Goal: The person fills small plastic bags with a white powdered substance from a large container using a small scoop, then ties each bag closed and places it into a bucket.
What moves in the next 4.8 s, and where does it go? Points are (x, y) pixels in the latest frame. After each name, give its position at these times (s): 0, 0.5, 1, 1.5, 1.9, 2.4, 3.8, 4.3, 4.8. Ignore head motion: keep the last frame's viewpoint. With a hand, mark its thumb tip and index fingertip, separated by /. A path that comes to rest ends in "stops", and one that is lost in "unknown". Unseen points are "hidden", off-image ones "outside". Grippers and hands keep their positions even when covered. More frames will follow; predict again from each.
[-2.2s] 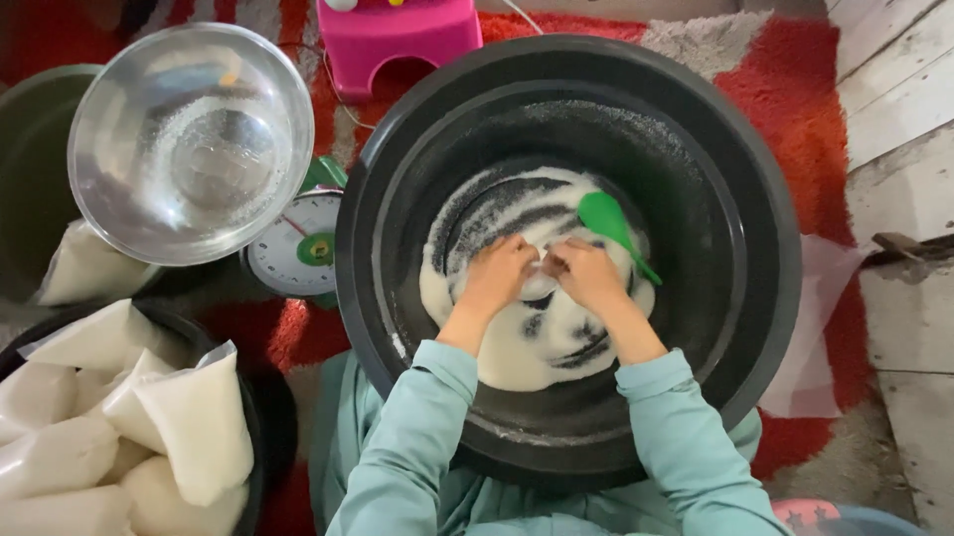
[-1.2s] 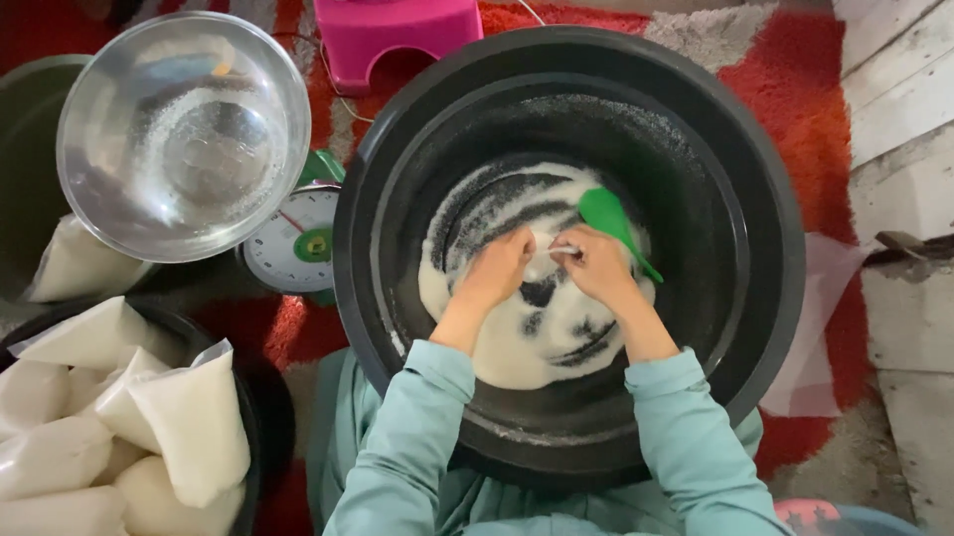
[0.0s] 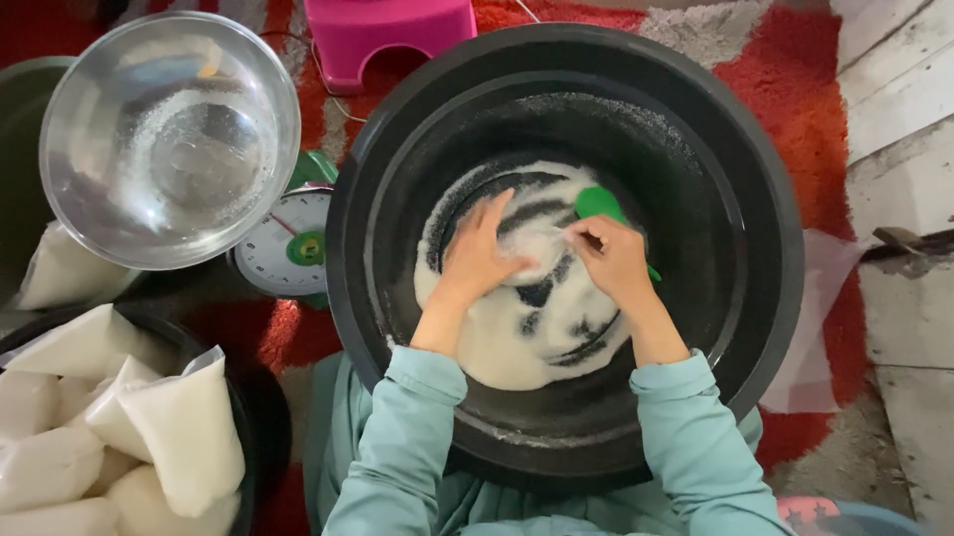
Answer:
clear plastic bag of white powder: (535, 252) (535, 261) (536, 233) (528, 226) (577, 261) (634, 240) (639, 215) stops
left hand: (534, 259)/(508, 192) (529, 240)/(537, 224) (508, 197)/(535, 213) (511, 196)/(536, 208) (514, 239)/(542, 238) (525, 256)/(529, 249) (500, 249)/(510, 244) stops
right hand: (569, 238)/(569, 237) (573, 225)/(574, 197) (622, 244)/(635, 223) (603, 242)/(619, 233) (629, 275)/(574, 267) (702, 237)/(653, 215) (721, 225)/(679, 191) (725, 223)/(684, 185) (731, 218)/(686, 179)

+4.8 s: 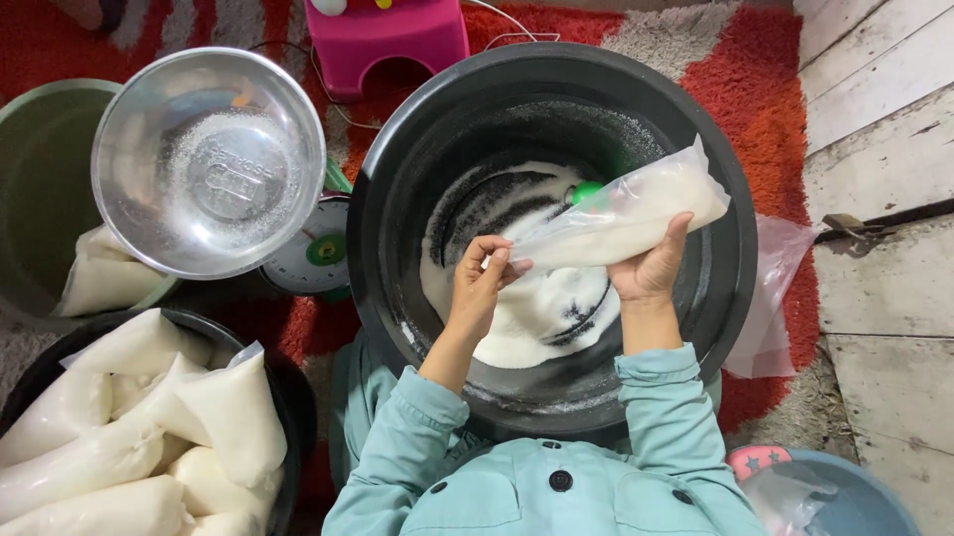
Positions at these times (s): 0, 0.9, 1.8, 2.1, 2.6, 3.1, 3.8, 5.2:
clear plastic bag of white powder: (623, 219) (621, 220) (588, 226) (567, 231) (565, 227) (585, 235) (565, 242) (586, 253)
left hand: (502, 249)/(511, 247) (497, 252)/(502, 247) (490, 253)/(494, 248) (488, 254)/(491, 250) (515, 266)/(519, 266) (518, 269)/(513, 277) (487, 246)/(495, 257) (518, 261)/(518, 262)
right hand: (696, 219)/(660, 185) (710, 210)/(667, 181) (636, 207)/(643, 207) (592, 221)/(595, 217) (600, 203)/(604, 206) (621, 197)/(629, 210) (649, 246)/(638, 224) (651, 226)/(653, 236)

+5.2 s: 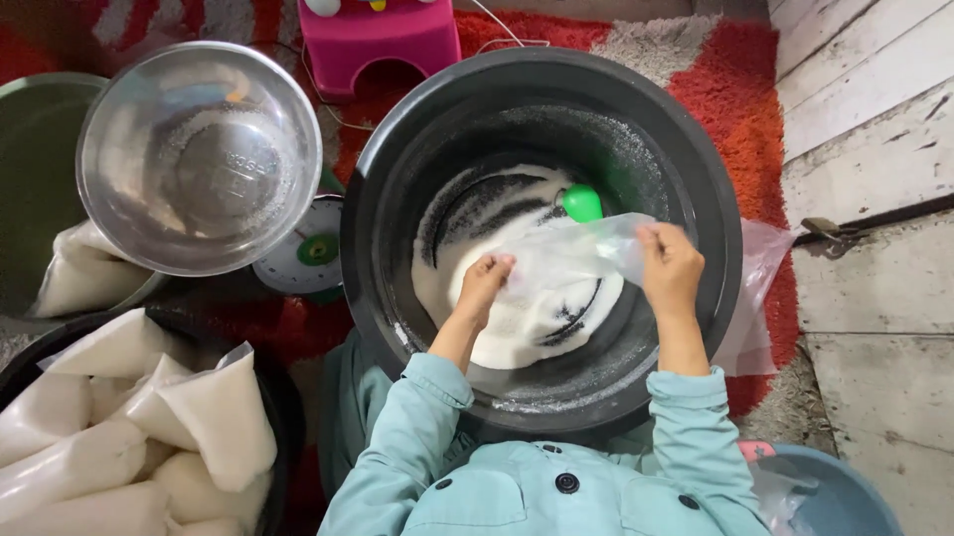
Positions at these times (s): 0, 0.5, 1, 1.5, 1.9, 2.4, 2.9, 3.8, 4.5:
clear plastic bag of white powder: (577, 253) (567, 258) (575, 261) (572, 268) (574, 265) (568, 269) (749, 249) hidden hidden
clear plastic bag of white powder: (222, 415) (222, 415) (222, 415) (222, 415) (222, 415) (222, 415) (222, 415) (222, 415) (177, 421)
left hand: (509, 262)/(508, 263) (497, 249)/(504, 252) (499, 250)/(503, 255) (485, 244)/(500, 254) (503, 256)/(504, 255) (490, 253)/(495, 257) (489, 252)/(497, 259) (504, 310)/(498, 272) (239, 428)/(136, 430)
right hand: (641, 227)/(643, 237) (641, 236)/(638, 241) (648, 233)/(646, 240) (642, 238)/(647, 245) (641, 241)/(647, 247) (633, 258)/(638, 255) (823, 289)/(826, 282) (815, 316)/(862, 321) (669, 259)/(679, 244)

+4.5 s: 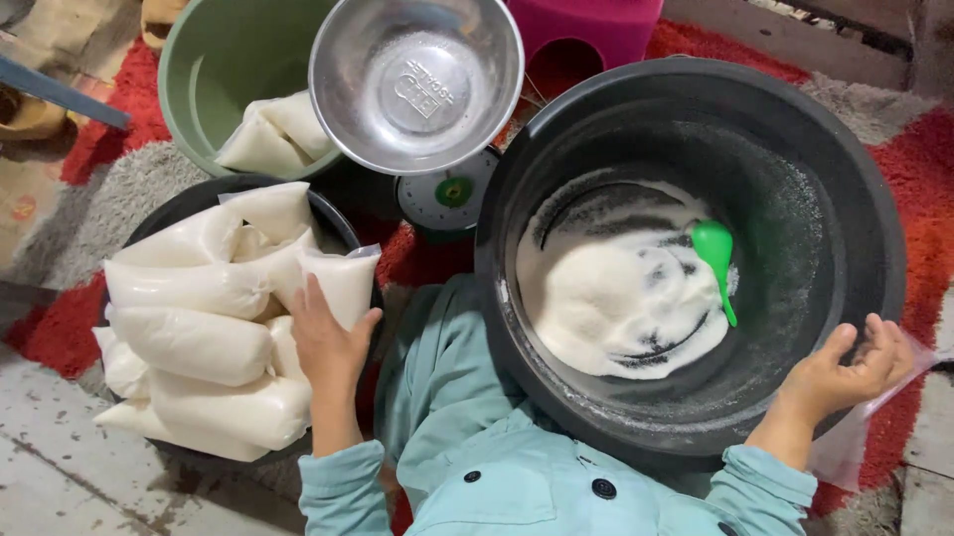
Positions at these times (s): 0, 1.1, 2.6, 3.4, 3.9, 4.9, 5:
clear plastic bag of white powder: (341, 286) (596, 318) (626, 314) stops
left hand: (375, 315)/(309, 279) (586, 278)/(603, 300) (625, 310)/(629, 304) (621, 314)/(624, 309) (628, 312)/(625, 308) (615, 310)/(628, 305) (618, 312)/(634, 300)
right hand: (849, 328)/(869, 316) (673, 367)/(693, 323) (647, 303)/(643, 306) (635, 312)/(639, 312) (634, 312)/(639, 313) (650, 304)/(644, 301) (654, 301)/(644, 301)

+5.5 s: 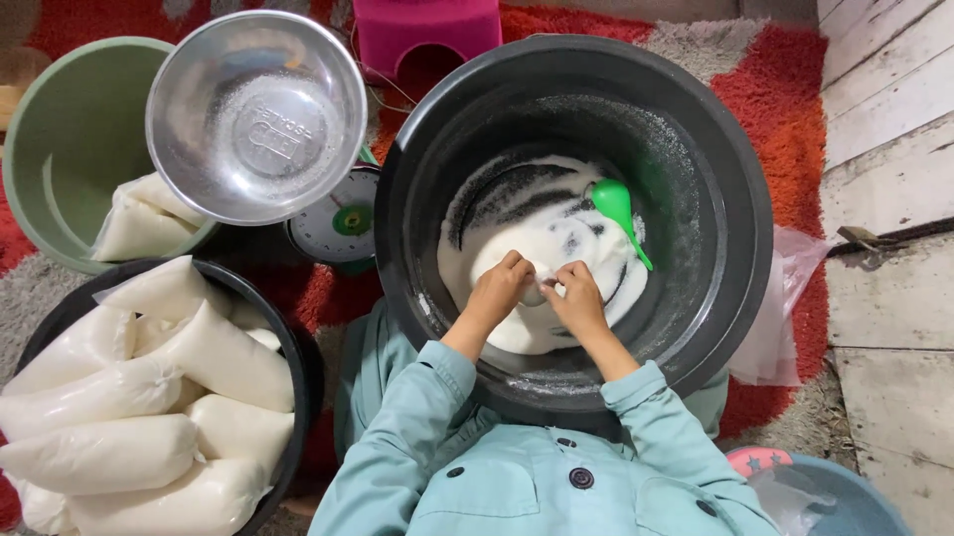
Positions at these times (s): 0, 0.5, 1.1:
right hand: (541, 290)/(553, 287) (538, 297)/(545, 283) (521, 296)/(533, 270)

